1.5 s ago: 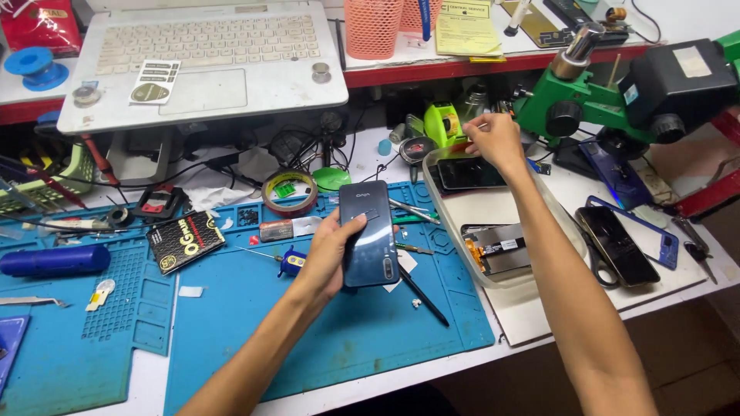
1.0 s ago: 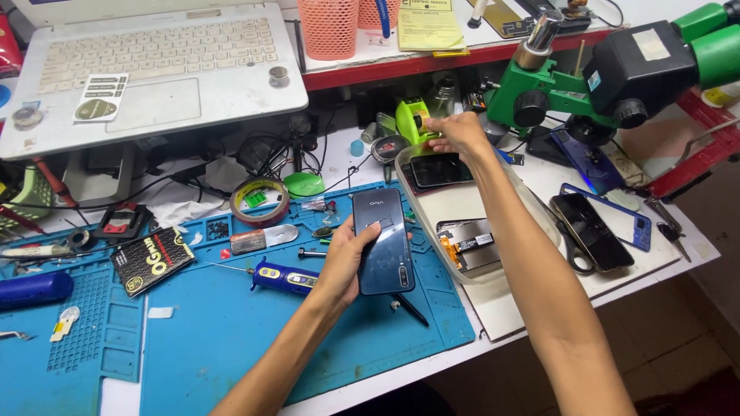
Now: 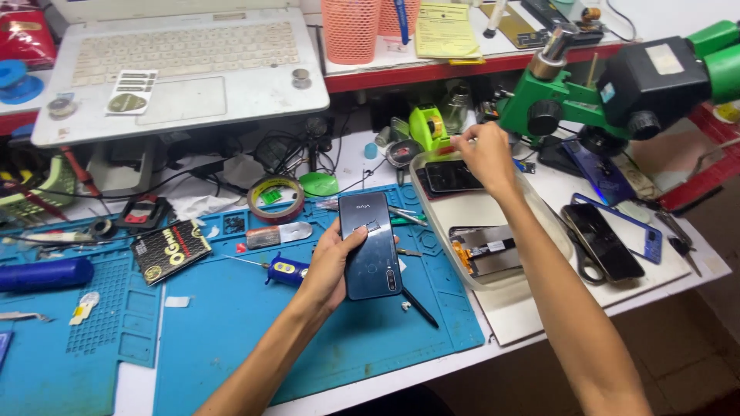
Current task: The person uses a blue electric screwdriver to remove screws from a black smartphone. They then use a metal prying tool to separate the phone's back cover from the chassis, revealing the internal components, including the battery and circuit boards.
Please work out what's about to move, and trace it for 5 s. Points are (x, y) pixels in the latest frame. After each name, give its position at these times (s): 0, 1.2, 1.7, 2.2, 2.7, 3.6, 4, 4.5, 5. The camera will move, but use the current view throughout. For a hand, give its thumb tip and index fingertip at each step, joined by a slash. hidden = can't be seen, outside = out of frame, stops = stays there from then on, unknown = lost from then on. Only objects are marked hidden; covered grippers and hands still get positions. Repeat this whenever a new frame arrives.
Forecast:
black smartphone: (369, 245) (317, 252) (315, 254) (302, 246) (276, 234) (228, 233) (260, 247) (263, 253) (264, 254)
dark phone back cover: (369, 245) (317, 252) (315, 254) (302, 246) (278, 233) hidden hidden hidden hidden
blue electric screwdriver: (289, 272) (289, 272) (289, 272) (289, 272) (289, 272) (330, 204) (287, 210) stops
left hand: (371, 229)/(371, 209) (296, 224)/(289, 213) (302, 231)/(299, 212) (289, 221)/(280, 200) (249, 211)/(308, 221) (218, 210)/(241, 207) (264, 223)/(256, 219) (287, 236)/(248, 219) (286, 237)/(239, 219)
right hand: (458, 138)/(458, 146) (311, 231)/(318, 206) (311, 237)/(320, 219) (308, 251)/(321, 204) (294, 243)/(314, 210) (326, 216)/(323, 207) (297, 242)/(289, 221) (281, 296)/(270, 271) (284, 292)/(275, 273)

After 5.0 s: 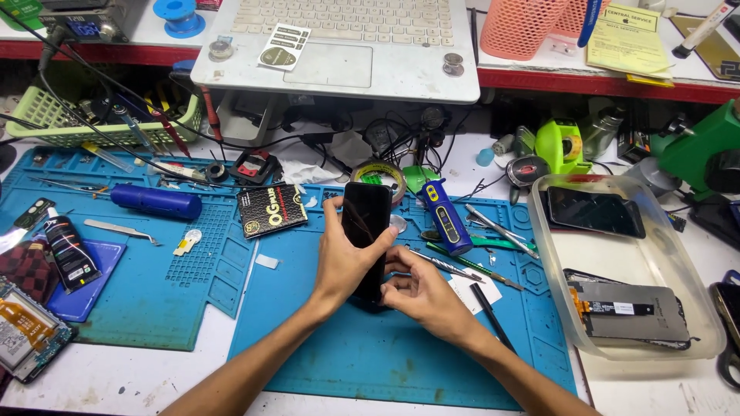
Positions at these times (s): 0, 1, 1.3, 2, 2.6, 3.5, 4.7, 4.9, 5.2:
black smartphone: (368, 243) (369, 243) (366, 244) (387, 256) (380, 250) (379, 256) (384, 261) (376, 255) (379, 254)
left hand: (398, 233)/(350, 200) (399, 233)/(352, 200) (353, 210)/(352, 210) (381, 227)/(381, 215) (415, 261)/(380, 211) (399, 288)/(390, 225) (401, 296)/(398, 230) (397, 288)/(393, 225) (399, 286)/(400, 221)
right hand: (379, 288)/(373, 264) (381, 286)/(369, 263) (378, 281)/(374, 255) (417, 250)/(417, 206) (426, 240)/(417, 222) (417, 276)/(400, 239) (437, 245)/(429, 226) (435, 240)/(433, 217) (421, 257)/(407, 233)

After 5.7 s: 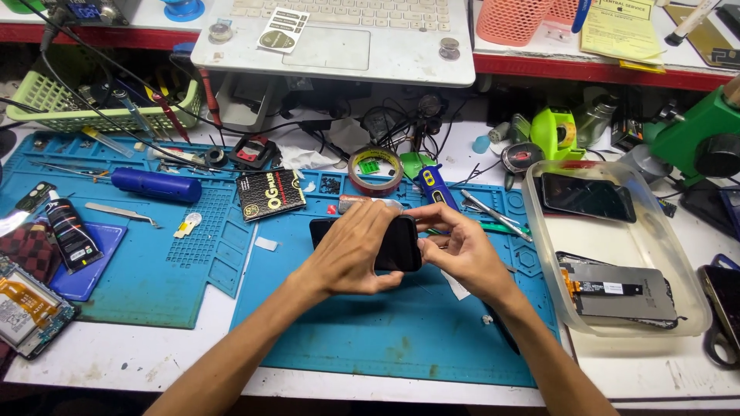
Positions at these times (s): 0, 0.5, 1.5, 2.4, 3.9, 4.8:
black smartphone: (379, 244) (385, 238) (372, 225) (377, 195) (408, 230) (372, 209)
left hand: (401, 273)/(403, 212) (376, 270)/(384, 205) (349, 242)/(396, 206) (358, 202)/(357, 156) (431, 273)/(390, 179) (389, 224)/(350, 158)
right hand: (420, 241)/(406, 208) (427, 230)/(415, 208) (418, 258)/(399, 229) (409, 250)/(400, 218) (440, 227)/(441, 186) (382, 266)/(383, 208)

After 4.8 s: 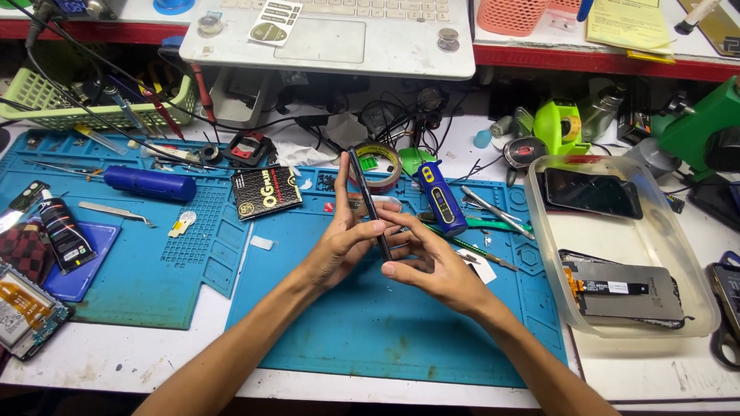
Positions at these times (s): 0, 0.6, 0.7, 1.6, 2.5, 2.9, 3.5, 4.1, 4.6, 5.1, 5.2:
black smartphone: (370, 208) (376, 206) (375, 208) (372, 212) (395, 219) (394, 218) (382, 230) (393, 253) (398, 244) (387, 232) (385, 232)
dark phone back cover: (373, 208) (380, 206) (382, 208) (392, 212) hidden hidden hidden hidden (410, 248) (416, 241) (414, 241)
left hand: (387, 224)/(347, 155) (386, 231)/(357, 156) (384, 231)/(359, 158) (381, 234)/(359, 159) (384, 263)/(390, 173) (376, 261)/(393, 176) (355, 264)/(398, 190) (360, 278)/(413, 216) (399, 278)/(422, 189) (381, 252)/(398, 192) (380, 252)/(399, 192)
right hand: (380, 267)/(381, 206) (390, 268)/(388, 217) (392, 266)/(388, 218) (410, 261)/(397, 211) (441, 218)/(432, 191) (440, 228)/(427, 206) (431, 246)/(421, 216) (436, 218)/(422, 213) (424, 235)/(428, 182) (437, 209)/(429, 185) (432, 207)/(426, 190)

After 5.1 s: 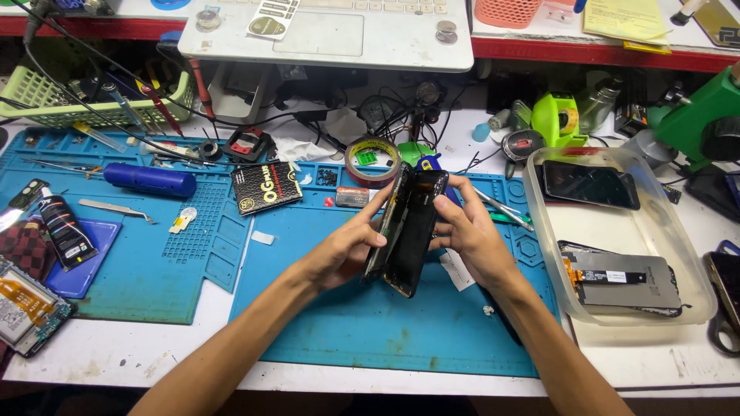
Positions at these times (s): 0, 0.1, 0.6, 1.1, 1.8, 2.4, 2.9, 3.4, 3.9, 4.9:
black smartphone: (386, 225) (384, 225) (379, 225) (375, 224) (346, 200) (346, 199) (346, 251) (350, 255) (359, 258) (359, 258)
dark phone back cover: (415, 233) (413, 233) (427, 234) (428, 232) (393, 195) (392, 193) (372, 293) (376, 296) (378, 299) (382, 301)
slim metal precision screwdriver: (449, 241) (449, 241) (449, 241) (449, 241) (449, 241) (435, 210) (464, 168) (402, 208) (395, 210) (406, 229)
left hand: (381, 245)/(397, 186) (380, 244)/(398, 186) (382, 234)/(387, 201) (375, 230)/(381, 203) (350, 205)/(344, 176) (346, 201)/(340, 174) (350, 251)/(372, 218) (350, 256)/(366, 214) (353, 257)/(369, 237) (375, 261)/(360, 224)
right hand: (436, 201)/(428, 178) (431, 200)/(425, 183) (452, 194)/(438, 196) (448, 195)/(441, 189) (442, 224)/(434, 223) (442, 227)/(443, 219) (461, 200)/(450, 182) (410, 251)/(441, 227) (409, 248)/(434, 225) (399, 248)/(428, 224)

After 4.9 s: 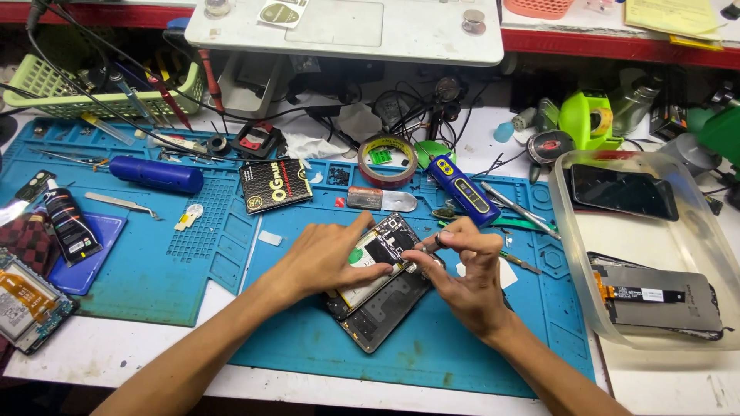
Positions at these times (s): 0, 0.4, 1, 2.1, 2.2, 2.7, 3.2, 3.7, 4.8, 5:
black smartphone: (370, 265) (371, 266) (369, 265) (381, 252) (379, 253) (376, 268) (376, 261) (378, 253) (377, 264) (378, 263)
slim metal precision screwdriver: (428, 245) (423, 257) (429, 256) (422, 271) (422, 270) (430, 247) (441, 237) (440, 236) (497, 244) (498, 237)
left hand: (387, 269)/(372, 228) (389, 267)/(372, 230) (388, 264)/(368, 232) (374, 253)/(376, 226) (374, 258)/(377, 226) (377, 257)/(383, 234) (400, 278)/(398, 253) (399, 265)/(407, 247) (391, 289)/(391, 236) (393, 288)/(391, 236)
right hand: (413, 257)/(448, 232) (423, 270)/(452, 254) (444, 271)/(454, 256) (425, 274)/(436, 265) (436, 278)/(432, 263) (427, 260)/(446, 241) (457, 236)/(474, 213) (456, 241)/(477, 217) (430, 263)/(414, 251) (426, 258)/(414, 254)

